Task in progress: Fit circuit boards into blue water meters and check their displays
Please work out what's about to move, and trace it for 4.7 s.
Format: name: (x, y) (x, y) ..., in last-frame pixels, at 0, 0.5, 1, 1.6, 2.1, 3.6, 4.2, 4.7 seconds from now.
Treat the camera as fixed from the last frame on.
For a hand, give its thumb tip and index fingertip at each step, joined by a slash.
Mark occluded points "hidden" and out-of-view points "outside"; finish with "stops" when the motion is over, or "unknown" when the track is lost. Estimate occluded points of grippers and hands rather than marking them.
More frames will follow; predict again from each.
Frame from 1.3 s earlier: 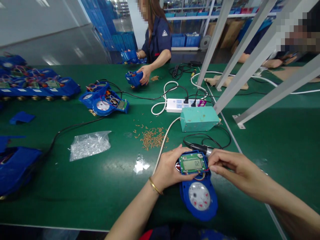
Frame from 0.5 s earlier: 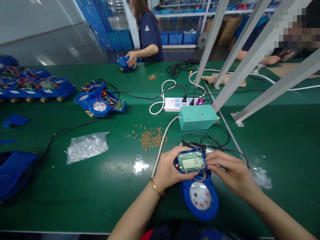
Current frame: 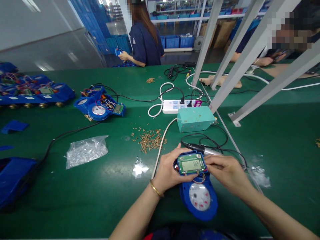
left hand: (198, 176)/(194, 153) (198, 174)/(192, 152) (198, 173)/(192, 151) (197, 173)/(191, 154) (199, 177)/(194, 157) (197, 176)/(190, 156) (197, 176)/(190, 156) (192, 174)/(187, 154)
right hand: (200, 165)/(200, 171) (206, 161)/(194, 164) (205, 161)/(198, 162) (203, 190)/(207, 158) (202, 165)/(201, 152) (206, 191)/(201, 177) (206, 166)/(203, 173) (205, 168)/(202, 162)

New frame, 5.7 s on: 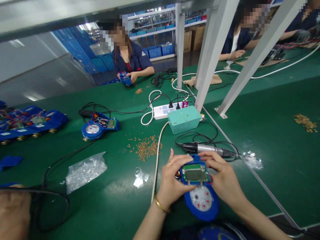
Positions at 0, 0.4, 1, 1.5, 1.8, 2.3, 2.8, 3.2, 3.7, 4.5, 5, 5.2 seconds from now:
left hand: (199, 183)/(193, 160) (195, 182)/(189, 161) (196, 179)/(189, 161) (196, 178)/(188, 160) (197, 179)/(188, 158) (198, 178)/(188, 158) (197, 178)/(188, 158) (198, 181)/(185, 157) (203, 180)/(189, 161) (195, 176)/(185, 162) (193, 176)/(180, 164) (193, 179)/(181, 178)
right hand: (200, 168)/(201, 174) (198, 170)/(198, 174) (203, 169)/(197, 173) (210, 172)/(203, 172) (210, 170)/(205, 163) (205, 175)/(208, 165) (201, 175)/(199, 168) (199, 170)/(197, 171) (199, 170)/(200, 172) (202, 168)/(206, 171) (200, 168)/(208, 170) (202, 167)/(208, 167)

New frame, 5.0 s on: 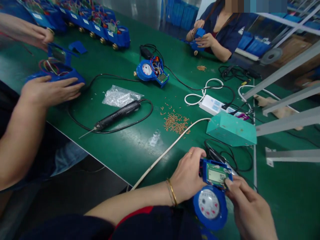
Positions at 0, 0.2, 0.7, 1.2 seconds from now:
left hand: (214, 179)/(209, 160) (211, 180)/(204, 171) (209, 179)/(205, 176) (205, 174)/(197, 163)
right hand: (226, 180)/(227, 187) (228, 181)/(227, 185) (229, 182)/(229, 187) (226, 181)/(231, 195)

